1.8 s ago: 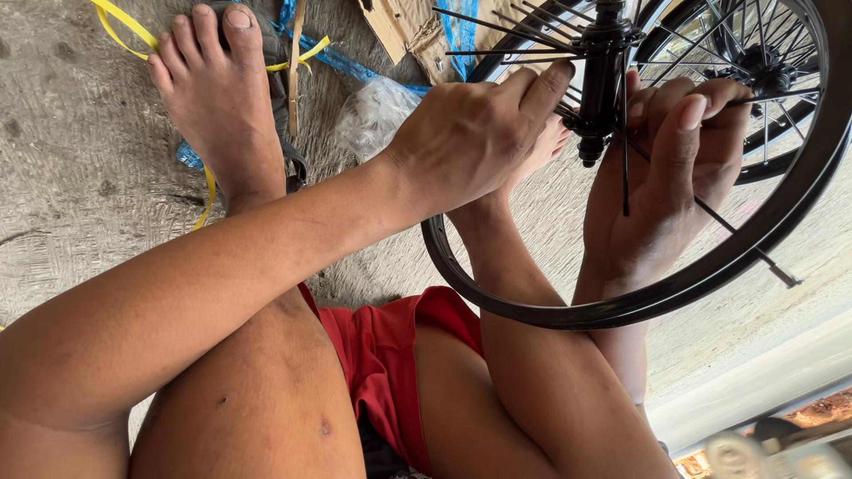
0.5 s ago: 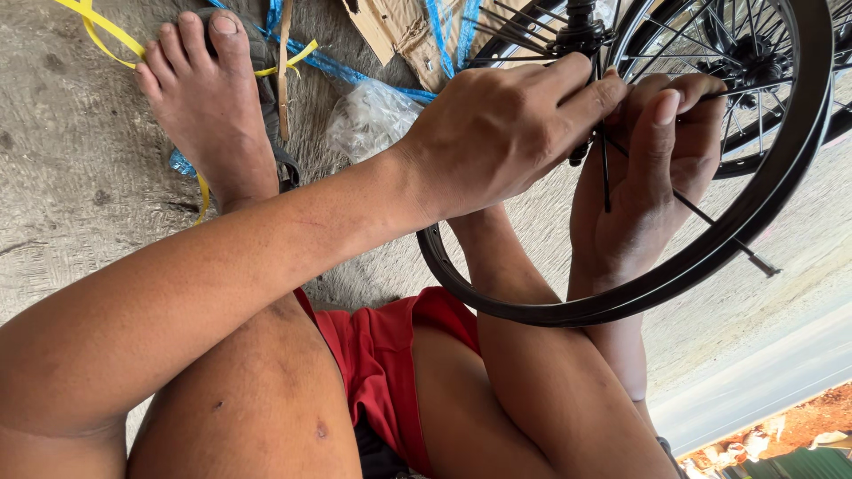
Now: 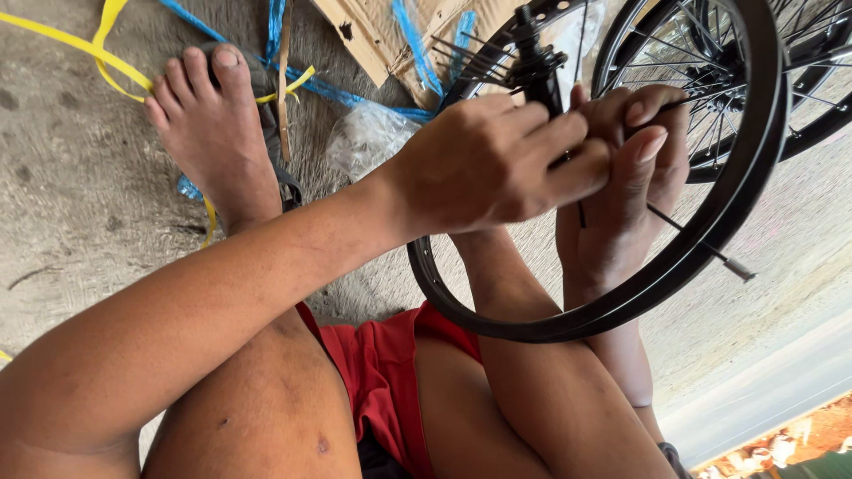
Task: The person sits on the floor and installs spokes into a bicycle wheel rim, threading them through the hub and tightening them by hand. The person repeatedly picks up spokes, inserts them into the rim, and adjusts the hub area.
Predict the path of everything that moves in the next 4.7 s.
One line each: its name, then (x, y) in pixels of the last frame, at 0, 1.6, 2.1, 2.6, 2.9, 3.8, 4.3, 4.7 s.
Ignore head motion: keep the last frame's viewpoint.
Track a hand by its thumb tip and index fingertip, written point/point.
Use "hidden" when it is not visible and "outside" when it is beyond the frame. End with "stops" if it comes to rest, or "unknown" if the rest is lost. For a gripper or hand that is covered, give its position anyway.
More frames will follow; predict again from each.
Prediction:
partly laced black bicycle wheel: (586, 140) (563, 152) (545, 150) (567, 141) (564, 149) (551, 152) (534, 161) (542, 159)
left hand: (579, 152)/(577, 149) (685, 51)/(664, 36) (515, 16)/(527, 30) (524, 32)/(498, 54) (493, 178)/(497, 136) (486, 149)/(495, 149) (484, 167)/(489, 148) (482, 169)/(509, 149)
right hand: (653, 141)/(626, 138) (634, 199)/(583, 153) (601, 195)/(570, 151) (644, 186)/(603, 143) (663, 187)/(610, 153) (641, 194)/(597, 161) (572, 189)/(570, 154) (562, 190)/(575, 151)

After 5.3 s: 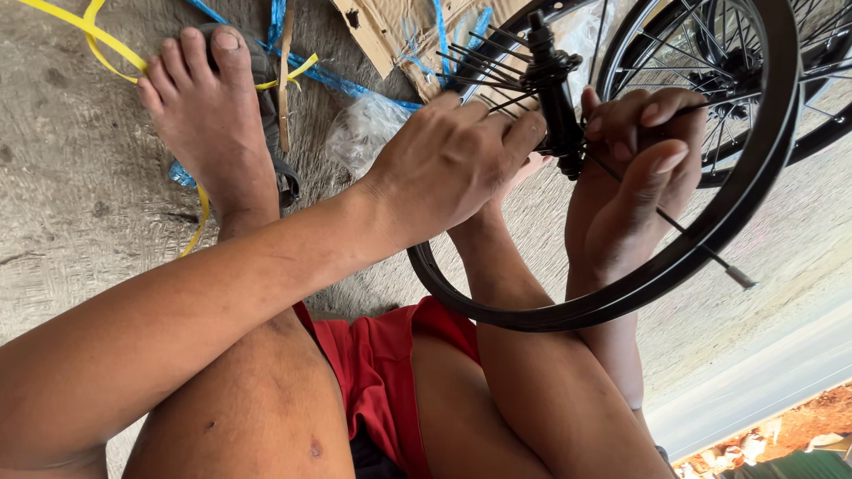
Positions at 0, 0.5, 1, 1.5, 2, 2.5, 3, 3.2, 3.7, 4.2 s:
partly laced black bicycle wheel: (586, 133) (565, 151) (561, 166) (571, 164) (574, 185) (579, 181) (575, 195) (576, 194) (591, 185) (603, 177)
left hand: (506, 140)/(532, 112) (489, 155)/(513, 137) (510, 191)/(517, 150) (541, 215)/(536, 251) (607, 241)/(592, 289) (612, 265)/(592, 269) (597, 290)/(596, 263) (591, 287)/(578, 269) (555, 261)/(533, 263) (547, 247)/(575, 231)
right hand: (676, 159)/(635, 133) (653, 151)/(638, 120) (489, 164)/(517, 114) (629, 85)/(639, 60) (664, 143)/(673, 123) (628, 214)/(643, 202) (614, 209)/(641, 189) (622, 210)/(645, 184) (662, 216)/(643, 194) (682, 201)/(656, 185)

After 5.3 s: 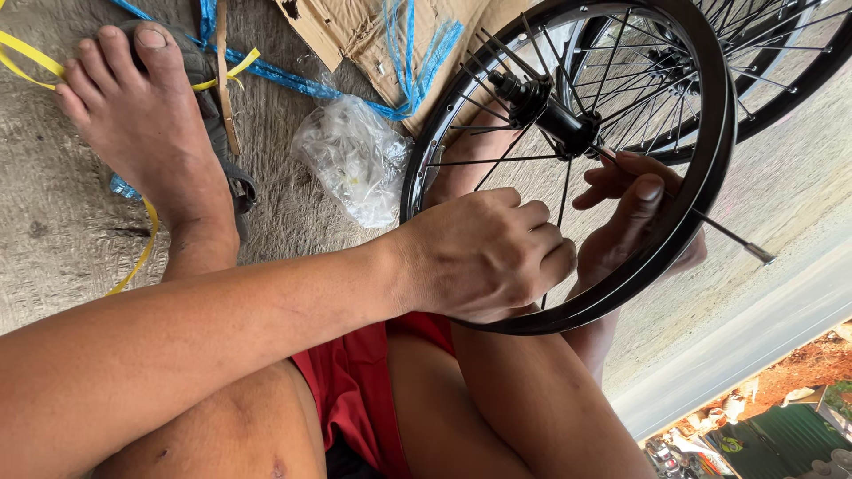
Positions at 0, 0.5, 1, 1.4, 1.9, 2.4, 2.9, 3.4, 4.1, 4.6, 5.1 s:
partly laced black bicycle wheel: (567, 157) (564, 155) (569, 159) (562, 163) (556, 167) (545, 157) (543, 155) (548, 168) stops
left hand: (544, 271)/(535, 255) (546, 251)/(537, 239) (547, 261)/(535, 252) (546, 273)/(530, 263) (550, 326)/(542, 279) (542, 316)/(539, 272) (545, 319)/(541, 275) (554, 326)/(558, 263) (552, 314)/(559, 272) (551, 317)/(566, 269) (554, 315)/(558, 277)
right hand: (657, 180)/(625, 158) (676, 202)/(617, 168) (663, 204)/(619, 171) (658, 195)/(617, 170) (653, 170)/(624, 154) (537, 258)/(541, 208) (519, 231)/(519, 193) (547, 216)/(526, 202) (536, 232)/(529, 194) (528, 229)/(531, 197) (530, 218)/(535, 194)

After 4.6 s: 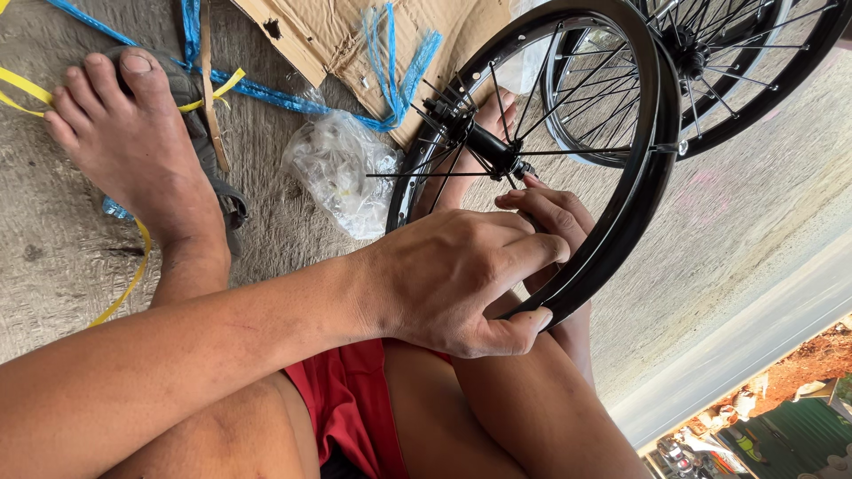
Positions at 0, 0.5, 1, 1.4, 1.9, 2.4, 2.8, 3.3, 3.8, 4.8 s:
partly laced black bicycle wheel: (532, 160) (530, 164) (523, 169) (524, 166) (524, 167) (524, 166) (525, 167) (526, 172) (550, 172) (525, 142)
left hand: (532, 315)/(547, 265) (535, 313)/(537, 274) (534, 312)/(537, 274) (537, 314)/(541, 278) (540, 314)/(539, 280) (535, 312)/(542, 276) (544, 317)/(546, 279) (536, 317)/(536, 280) (547, 318)/(552, 274) (550, 95)/(534, 116)
right hand: (511, 227)/(512, 195) (512, 216)/(517, 192) (530, 102)/(535, 89) (475, 47)/(516, 16) (480, 40)/(507, 28) (479, 49)/(504, 36) (487, 62)/(502, 51) (492, 68)/(498, 59) (505, 73)/(512, 63) (609, 299)/(600, 271)

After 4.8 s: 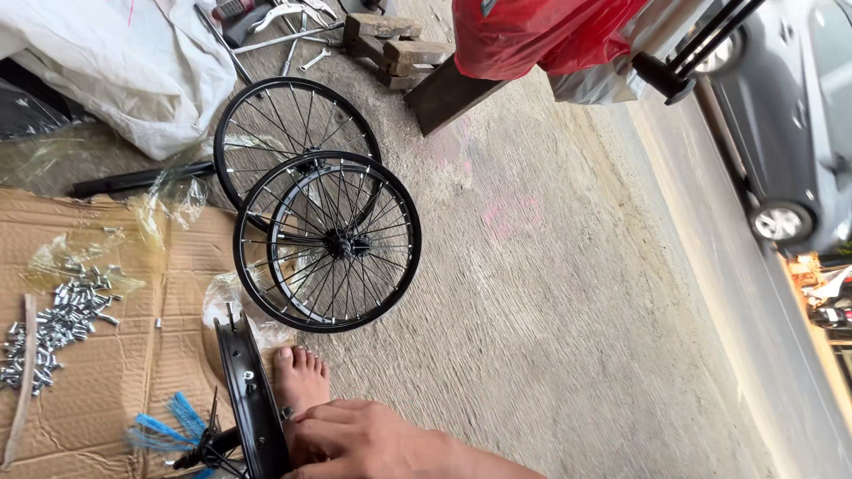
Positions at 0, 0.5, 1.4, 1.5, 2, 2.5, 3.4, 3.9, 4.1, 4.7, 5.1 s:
partly laced black bicycle wheel: (250, 412) (250, 411) (235, 415) (235, 417) outside outside outside outside outside outside outside
silver spoke nipple: (158, 323) (158, 323) (158, 323) (158, 323) (158, 323) (158, 323) hidden hidden (232, 447) (190, 468) (193, 468)
left hand: (288, 335)/(297, 349) (285, 338)/(295, 346) (280, 337)/(295, 343) (278, 341)/(300, 338) outside outside outside outside outside/(189, 475) outside/(169, 476) outside/(196, 470)
right hand: outside outside/(299, 475) outside/(278, 478) outside outside outside (113, 332)/(129, 329) (189, 446)/(177, 448) outside outside outside

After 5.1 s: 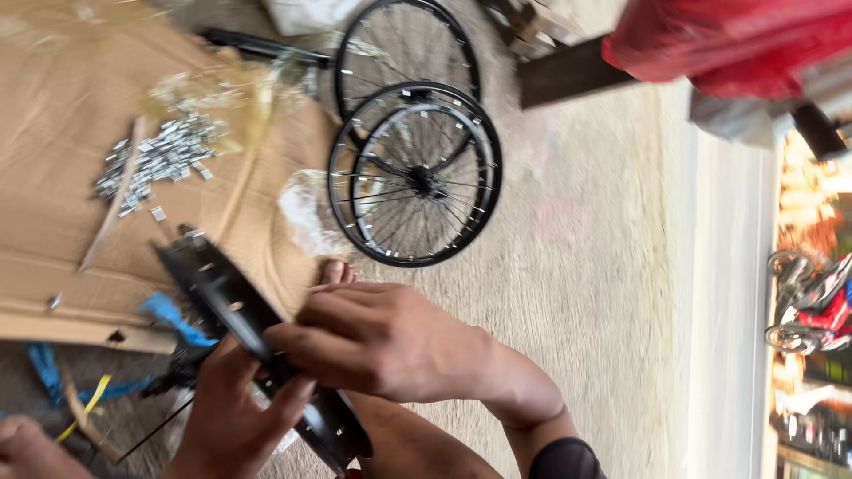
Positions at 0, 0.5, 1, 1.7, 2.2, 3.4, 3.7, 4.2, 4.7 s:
partly laced black bicycle wheel: (260, 346) (278, 341) (255, 350) (245, 353) (247, 352) (251, 352) stops
silver spoke nipple: (304, 335) (306, 336) (309, 337) (320, 333) (330, 334) (335, 337) stops
left hand: (313, 376)/(304, 333) (331, 376)/(321, 334) (342, 369)/(319, 345) (335, 377)/(319, 341) (339, 373)/(310, 357) (346, 377)/(301, 377) (341, 382)/(319, 363) (348, 384)/(320, 370) (344, 388)/(331, 353)
right hand: (309, 374)/(285, 336) (324, 372)/(315, 345) (318, 361)/(290, 334) (311, 354)/(287, 332) (312, 361)/(295, 332) (313, 366)/(318, 344) (311, 366)/(315, 345) (318, 362)/(323, 346) (322, 363)/(321, 343)

